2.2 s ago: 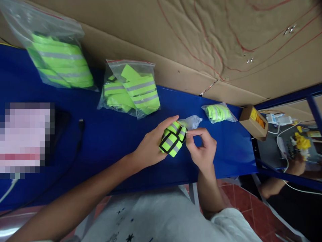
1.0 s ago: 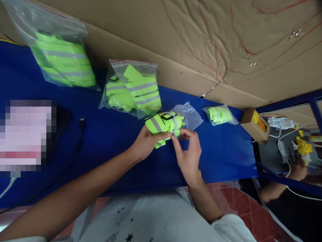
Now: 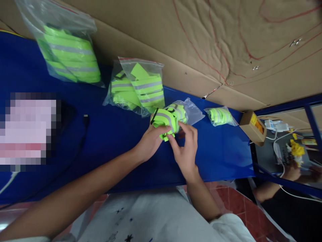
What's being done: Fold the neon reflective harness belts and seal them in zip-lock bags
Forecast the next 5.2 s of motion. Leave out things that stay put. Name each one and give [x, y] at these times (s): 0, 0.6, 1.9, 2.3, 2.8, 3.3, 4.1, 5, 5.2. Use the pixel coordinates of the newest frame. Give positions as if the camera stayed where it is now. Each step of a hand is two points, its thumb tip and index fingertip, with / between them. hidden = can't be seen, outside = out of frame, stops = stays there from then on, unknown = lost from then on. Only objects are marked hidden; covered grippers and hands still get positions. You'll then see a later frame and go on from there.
neon reflective harness belt: [168, 121] [191, 126] [173, 142] [178, 137] [174, 131] [171, 137] [176, 149] [173, 148] [178, 147]
clear zip-lock bag: [185, 113] [180, 116] [165, 140] [169, 137] [166, 126] [171, 134] [176, 146] [173, 146] [178, 145]
left hand: [172, 126]/[170, 113] [181, 146]/[188, 122] [178, 146]/[179, 132] [182, 144]/[182, 125] [182, 130]/[180, 114] [186, 127]/[181, 118] [183, 140]/[185, 122] [176, 128]/[176, 129] [177, 135]/[178, 132]
right hand: [170, 136]/[176, 123] [186, 134]/[198, 119] [183, 141]/[178, 136] [181, 145]/[180, 128] [197, 138]/[193, 125] [188, 141]/[178, 133] [192, 135]/[194, 118] [192, 132]/[192, 131] [195, 126]/[193, 127]

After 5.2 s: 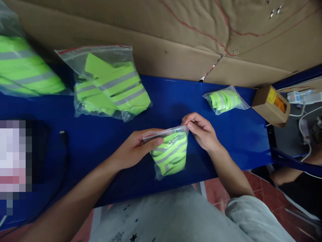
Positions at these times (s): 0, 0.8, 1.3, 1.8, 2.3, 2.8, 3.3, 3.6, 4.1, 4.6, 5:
neon reflective harness belt: [170, 153] [168, 148] [169, 150] [171, 151] [170, 158] [168, 162] [170, 150] [173, 112] [173, 108] [175, 104] [171, 97]
clear zip-lock bag: [169, 151] [168, 148] [169, 149] [171, 150] [170, 157] [168, 161] [169, 149] [173, 109] [173, 106] [175, 102] [172, 95]
small zip-lock bag of neon belt: [225, 100] [225, 100] [225, 100] [225, 100] [225, 100] [225, 100] [225, 100] [225, 100] [221, 104] [210, 104] [185, 119]
left hand: [165, 139]/[170, 133] [160, 126]/[164, 123] [160, 128]/[166, 125] [163, 130]/[168, 127] [168, 136]/[166, 136] [169, 138]/[168, 138] [158, 125]/[163, 119] [151, 129]/[154, 123] [165, 145]/[177, 140] [171, 132]/[177, 128] [168, 151]/[167, 139]
right hand: [188, 123]/[187, 125] [182, 127]/[183, 128] [183, 125]/[187, 126] [177, 128]/[181, 128] [171, 136]/[175, 136] [167, 139]/[170, 137] [181, 126]/[179, 122] [194, 91]/[191, 88] [234, 100]/[247, 95] [229, 102]/[225, 100] [187, 144]/[179, 140]

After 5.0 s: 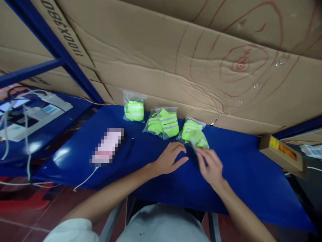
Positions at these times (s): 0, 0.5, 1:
small zip-lock bag of neon belt: [200, 141] [191, 150] [192, 151]
left hand: [188, 159]/[187, 154] [181, 156]/[178, 159] [181, 149]/[177, 151]
right hand: [200, 156]/[196, 149] [182, 164]/[178, 161] [181, 159]/[181, 154]

